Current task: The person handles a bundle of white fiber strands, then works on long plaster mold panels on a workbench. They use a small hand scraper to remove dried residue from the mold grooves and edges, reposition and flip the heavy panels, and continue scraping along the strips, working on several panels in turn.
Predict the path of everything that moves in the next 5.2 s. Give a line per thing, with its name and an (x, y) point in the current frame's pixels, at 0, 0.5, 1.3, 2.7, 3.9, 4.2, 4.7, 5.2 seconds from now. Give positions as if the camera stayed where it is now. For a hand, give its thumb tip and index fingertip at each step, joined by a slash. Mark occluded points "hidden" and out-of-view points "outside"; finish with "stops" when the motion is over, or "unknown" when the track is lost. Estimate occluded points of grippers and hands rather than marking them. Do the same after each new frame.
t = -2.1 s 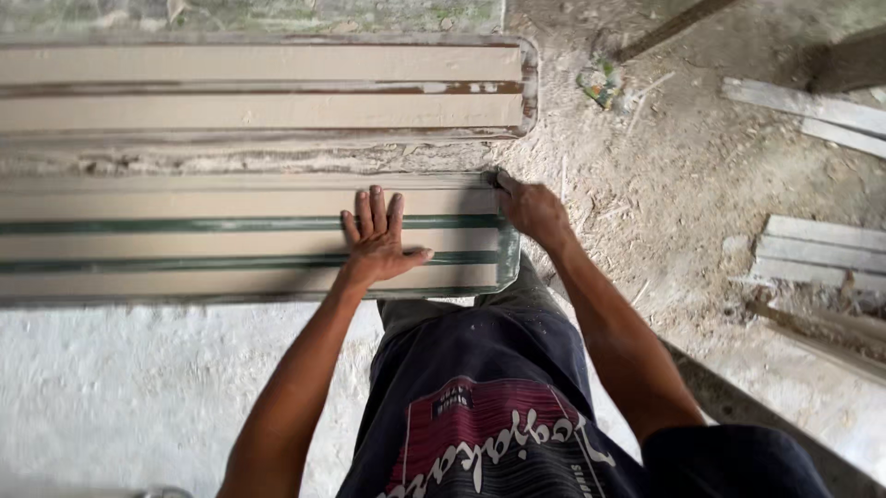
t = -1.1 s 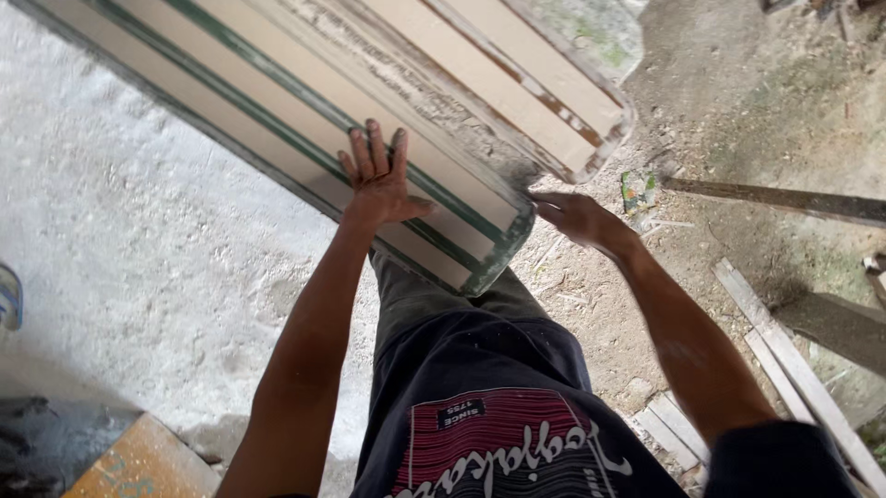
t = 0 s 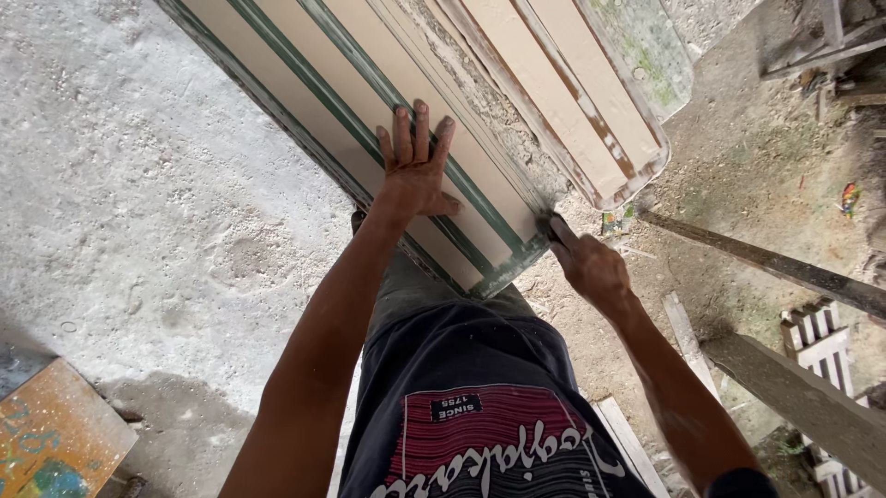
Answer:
small hand scraper: (556, 228) (531, 175) (555, 210) (494, 106) (468, 68) (493, 129) (499, 133) (416, 10)
left hand: (461, 214)/(449, 118) (465, 209)/(454, 116) (468, 210)/(457, 116) (403, 75)/(331, 37) (405, 78)/(337, 42) (404, 75)/(335, 38) (407, 79)/(341, 44) (408, 78)/(342, 44)
right hand: (551, 242)/(554, 215) (535, 206)/(538, 180) (544, 218)/(548, 191) (494, 124)/(491, 106) (465, 91)/(468, 69) (483, 141)/(489, 114) (482, 138)/(486, 110) (413, 37)/(417, 3)

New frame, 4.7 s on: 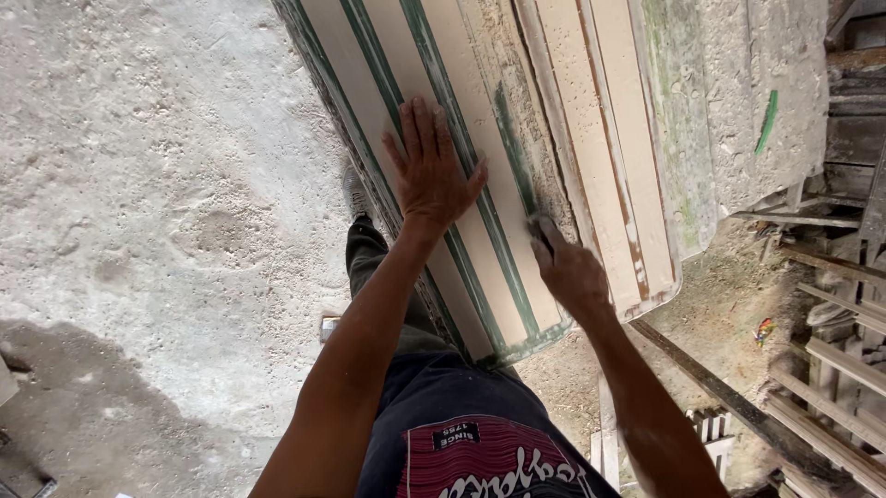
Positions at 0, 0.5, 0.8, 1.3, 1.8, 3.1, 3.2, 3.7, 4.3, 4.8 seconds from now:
small hand scraper: (545, 231) (511, 104) (489, 41) (519, 127) (550, 226) (575, 335) (566, 319) (557, 290) (547, 238) (538, 208)
left hand: (481, 157)/(433, 107) (483, 158)/(434, 108) (485, 162)/(436, 111) (491, 173)/(443, 118) (490, 180)/(444, 127) (479, 163)/(425, 105) (480, 165)/(428, 101) (474, 179)/(426, 94) (483, 198)/(440, 115) (446, 81)/outside
right hand: (530, 232)/(539, 205) (502, 127)/(512, 96) (487, 64)/(491, 54) (504, 131)/(514, 109) (548, 232)/(542, 232) (559, 335)/(564, 309) (554, 324)/(557, 301) (543, 288)/(552, 264) (531, 232)/(539, 208) (525, 209)/(535, 183)

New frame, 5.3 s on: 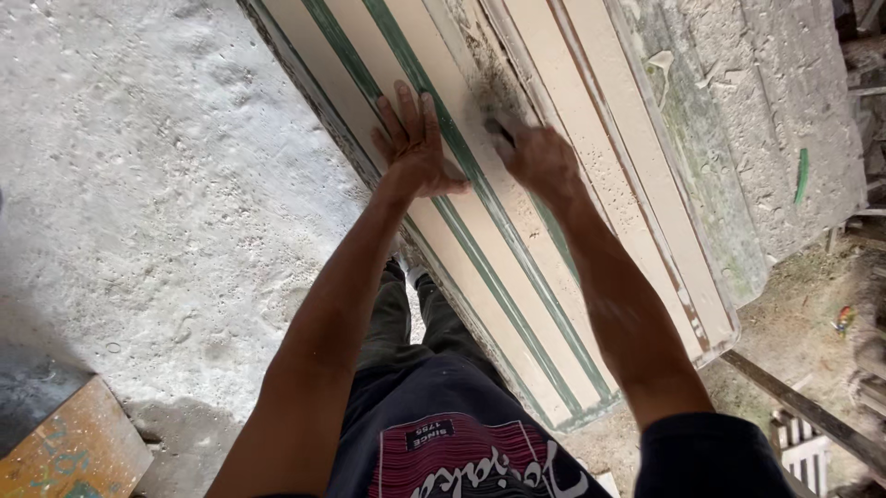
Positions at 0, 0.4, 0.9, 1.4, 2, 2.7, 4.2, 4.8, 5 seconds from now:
small hand scraper: (501, 127) (499, 120) (503, 132) (527, 163) (539, 166) (526, 138) outside outside (440, 5)
left hand: (472, 191)/(420, 93) (473, 192)/(421, 94) (472, 192)/(422, 94) (482, 213)/(445, 122) (416, 75)/outside (400, 84)/outside (403, 74)/outside outside outside
right hand: (502, 149)/(502, 127) (499, 138)/(501, 122) (493, 150)/(496, 129) (508, 157)/(515, 135) (528, 167)/(534, 157) (511, 143)/(517, 131) outside outside (427, 17)/outside

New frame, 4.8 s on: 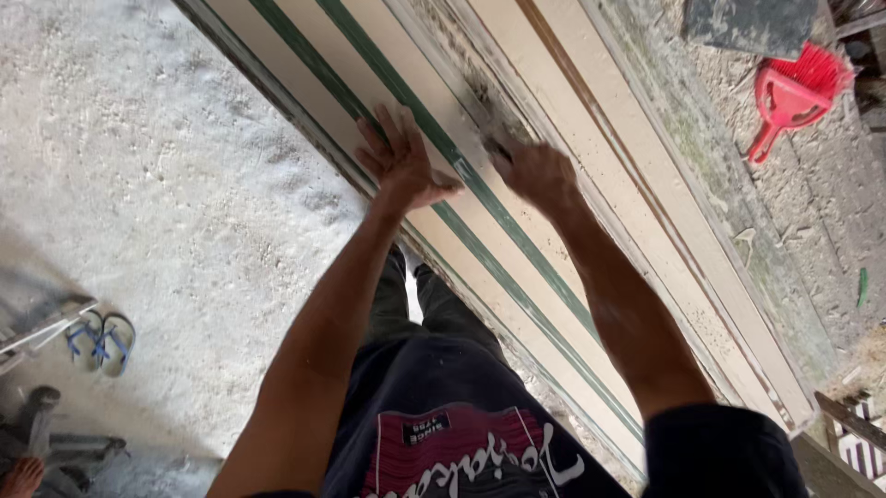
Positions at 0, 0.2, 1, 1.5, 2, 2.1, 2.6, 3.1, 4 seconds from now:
small hand scraper: (500, 141) (551, 203) (585, 238) (511, 139) (446, 81) (432, 64) (472, 93) (530, 185) (460, 78)
left hand: (467, 192)/(402, 106) (463, 196)/(400, 107) (463, 196)/(401, 111) (461, 196)/(397, 108) (464, 194)/(397, 103) (463, 195)/(395, 103) (465, 194)/(398, 104) (466, 192)/(404, 105) (379, 71)/outside
right hand: (500, 166)/(507, 148) (545, 219)/(547, 192) (567, 239)/(561, 220) (502, 155)/(502, 131) (442, 101)/(453, 85) (433, 87)/(442, 72) (463, 106)/(463, 91) (516, 195)/(523, 167) (452, 98)/(458, 68)

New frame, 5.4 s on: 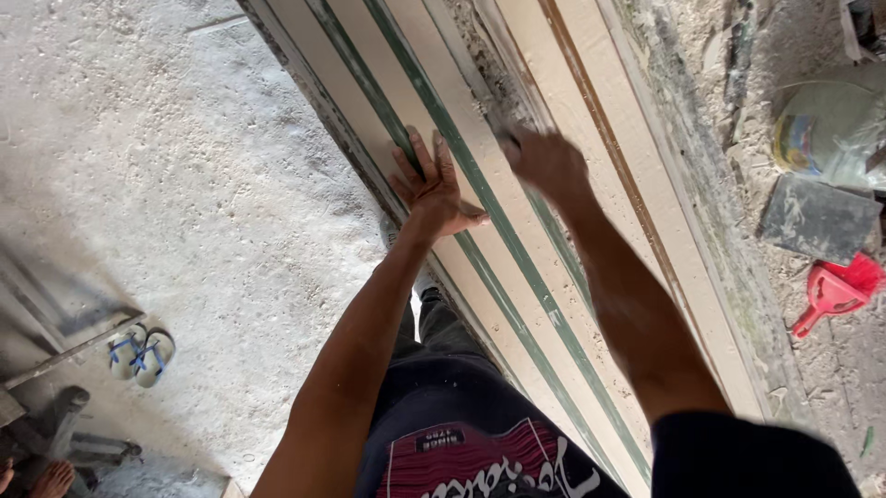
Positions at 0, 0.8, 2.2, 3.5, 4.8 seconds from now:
small hand scraper: (509, 134) (500, 96) (467, 60) (472, 73) outside
left hand: (495, 221)/(434, 129) (493, 222)/(430, 129) (407, 87)/outside (400, 90)/outside (409, 90)/outside
right hand: (508, 149)/(509, 134) (496, 110)/(492, 98) (462, 66)/(473, 60) (466, 90)/(476, 70) outside

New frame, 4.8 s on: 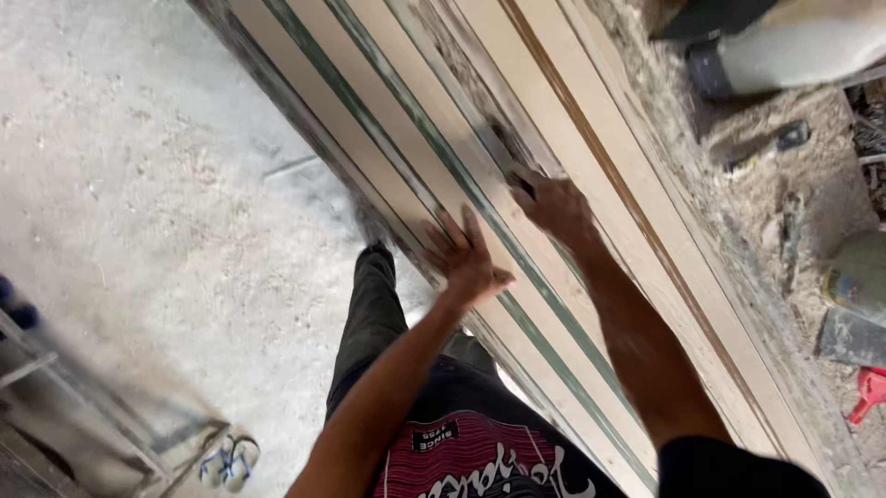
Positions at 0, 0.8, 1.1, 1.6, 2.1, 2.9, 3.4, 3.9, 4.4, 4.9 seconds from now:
small hand scraper: (521, 178) (480, 137) (562, 246) (547, 207) (540, 166) (515, 184) (402, 10) (421, 24) (452, 74) (428, 44)
left hand: (521, 274)/(464, 203) (445, 176)/(382, 89) (442, 178)/(379, 93) (441, 175)/(374, 87) (441, 174)/(373, 83) (441, 174)/(375, 83) (442, 159)/(377, 66) (390, 97)/outside (387, 92)/outside (387, 93)/outside
right hand: (511, 190)/(517, 165) (485, 157)/(490, 140) (545, 246)/(551, 217) (526, 202)/(531, 182) (528, 190)/(531, 185) (498, 186)/(502, 154) (396, 32)/(404, 11) (415, 34)/(421, 27) (446, 79)/(454, 69) (419, 59)/(426, 38)

